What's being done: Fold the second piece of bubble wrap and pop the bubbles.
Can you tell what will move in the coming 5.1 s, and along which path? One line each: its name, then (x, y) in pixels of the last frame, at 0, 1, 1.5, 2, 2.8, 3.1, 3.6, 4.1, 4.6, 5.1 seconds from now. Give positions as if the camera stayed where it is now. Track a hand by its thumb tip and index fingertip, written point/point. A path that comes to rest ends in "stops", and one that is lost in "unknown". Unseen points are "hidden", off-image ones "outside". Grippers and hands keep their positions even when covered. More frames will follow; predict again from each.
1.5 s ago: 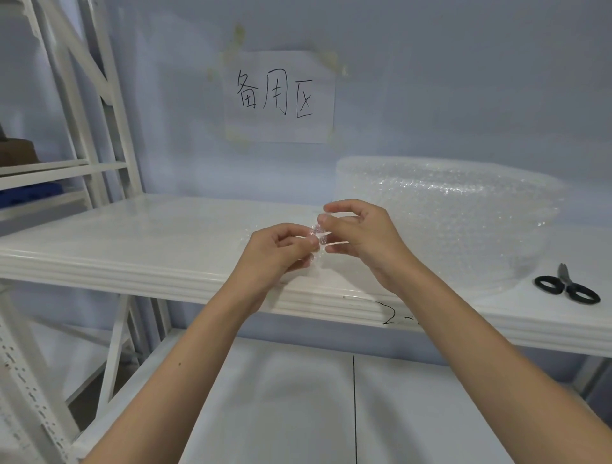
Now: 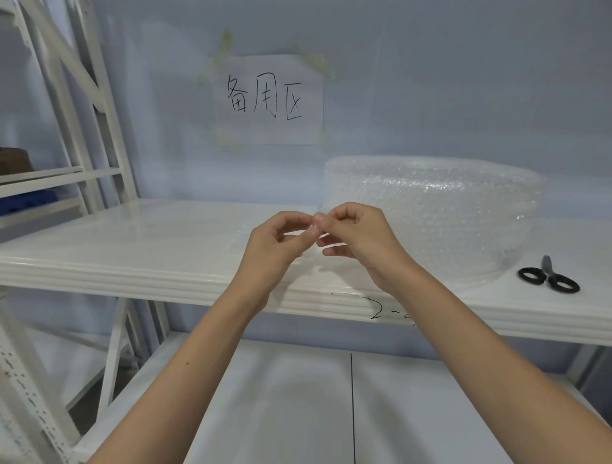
small bubble wrap piece: (317, 231) (322, 238) (325, 238) (328, 239) (327, 244) (322, 240) (302, 235) (282, 244) (262, 245) (263, 245)
left hand: (316, 226)/(314, 220) (320, 226)/(318, 228) (317, 227)/(319, 231) (317, 228)/(322, 229) (323, 231)/(329, 234) (320, 234)/(325, 239) (300, 238)/(300, 233) (252, 220)/(259, 214) (236, 222)/(246, 213) (275, 226)/(284, 220)
right hand: (315, 215)/(323, 224) (326, 232)/(323, 222) (333, 233)/(328, 224) (335, 235)/(324, 224) (333, 218)/(332, 213) (327, 212)/(322, 213) (302, 213)/(301, 207) (284, 221)/(288, 217) (260, 227)/(269, 224) (327, 237)/(322, 253)

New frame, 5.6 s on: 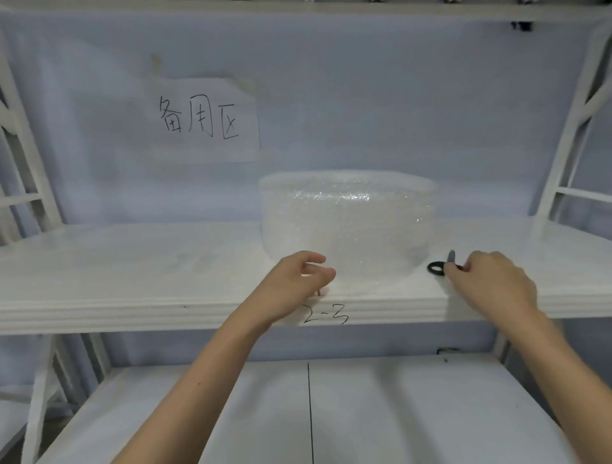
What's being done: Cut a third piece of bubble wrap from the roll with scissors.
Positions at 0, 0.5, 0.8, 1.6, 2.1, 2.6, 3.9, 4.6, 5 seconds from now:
black-handled scissors: (449, 266) (467, 276) (480, 282) (458, 356) (392, 365) (381, 357) (366, 314) (367, 307) (373, 313)
left hand: (333, 267)/(330, 258) (354, 278)/(356, 278) (358, 285)/(362, 288) (361, 287)/(362, 297) (353, 289)/(354, 295) (350, 287)/(350, 293) (354, 293)/(353, 302) (350, 255)/(353, 275) (345, 257)/(353, 276)
right hand: (453, 257)/(469, 283) (463, 281)/(483, 282) (482, 288)/(504, 290) (472, 384)/(458, 391) (387, 381)/(391, 402) (388, 357)/(383, 392) (362, 311)/(379, 344) (359, 310)/(377, 338) (370, 314)/(383, 344)

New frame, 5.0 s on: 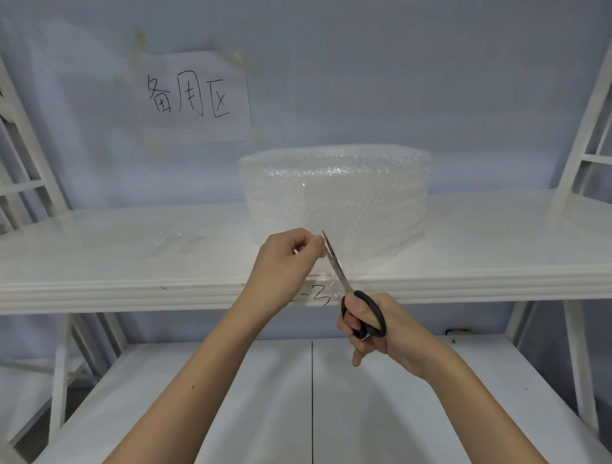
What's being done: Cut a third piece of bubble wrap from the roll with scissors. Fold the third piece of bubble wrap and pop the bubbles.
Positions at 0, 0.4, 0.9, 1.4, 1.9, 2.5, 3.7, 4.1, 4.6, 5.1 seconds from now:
black-handled scissors: (351, 295) (347, 277) (345, 265) (342, 253) (342, 256) (340, 246) (457, 210) (437, 246) stops
small bubble wrap piece: hidden hidden (336, 283) (332, 277) (332, 251) (329, 253) (294, 254) (288, 248) (246, 245) (227, 251)
left hand: (319, 236)/(327, 257) (327, 238)/(330, 259) (328, 244)/(332, 264) (331, 241)/(329, 271) (313, 198)/(322, 237) (321, 222)/(325, 239) (289, 235)/(295, 253) (284, 231)/(290, 249) (242, 223)/(249, 240) (223, 238)/(229, 231)
right hand: (339, 296)/(357, 328) (332, 279)/(351, 311) (329, 268)/(345, 300) (324, 257)/(344, 294) (325, 268)/(338, 290) (326, 248)/(344, 283) (436, 207)/(433, 238) (449, 240)/(453, 249) (247, 250)/(248, 241) (232, 239)/(231, 240)

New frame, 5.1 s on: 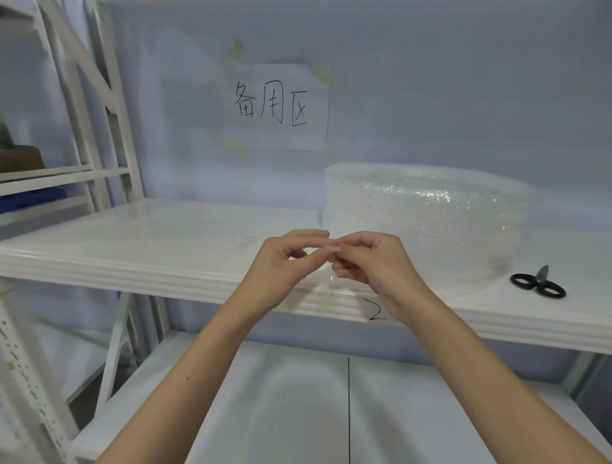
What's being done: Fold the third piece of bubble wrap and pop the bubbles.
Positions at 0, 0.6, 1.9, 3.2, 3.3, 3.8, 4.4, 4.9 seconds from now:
small bubble wrap piece: (330, 260) (329, 263) (313, 256) (301, 243) (293, 245) (263, 233) (275, 245) (277, 247)
left hand: (331, 248)/(340, 242) (326, 251)/(336, 252) (314, 257)/(315, 248) (291, 252)/(295, 257) (282, 251)/(287, 255) (248, 237)/(254, 242) (217, 219)/(229, 216) (215, 219)/(227, 216)
right hand: (334, 249)/(330, 250) (333, 241)/(330, 242) (320, 239)/(320, 234) (309, 226)/(309, 221) (302, 225)/(305, 218) (270, 216)/(271, 210) (281, 229)/(282, 224) (283, 238)/(284, 234)

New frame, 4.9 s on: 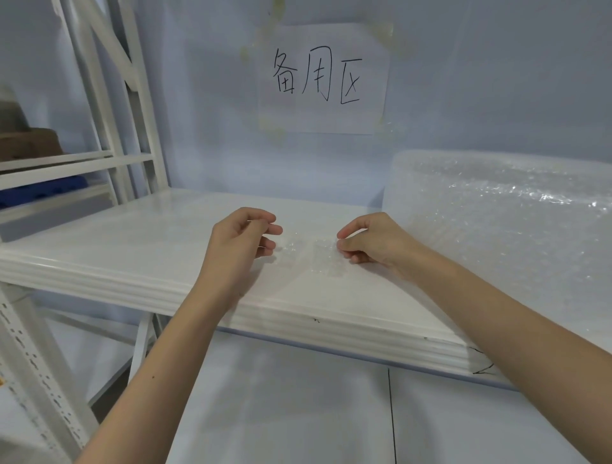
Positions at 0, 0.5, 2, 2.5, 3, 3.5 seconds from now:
right hand: (339, 247)/(341, 242) (350, 240)/(345, 241) (357, 252)/(346, 254) (348, 265)/(347, 271) (354, 258)/(354, 265) (339, 257)/(339, 264)

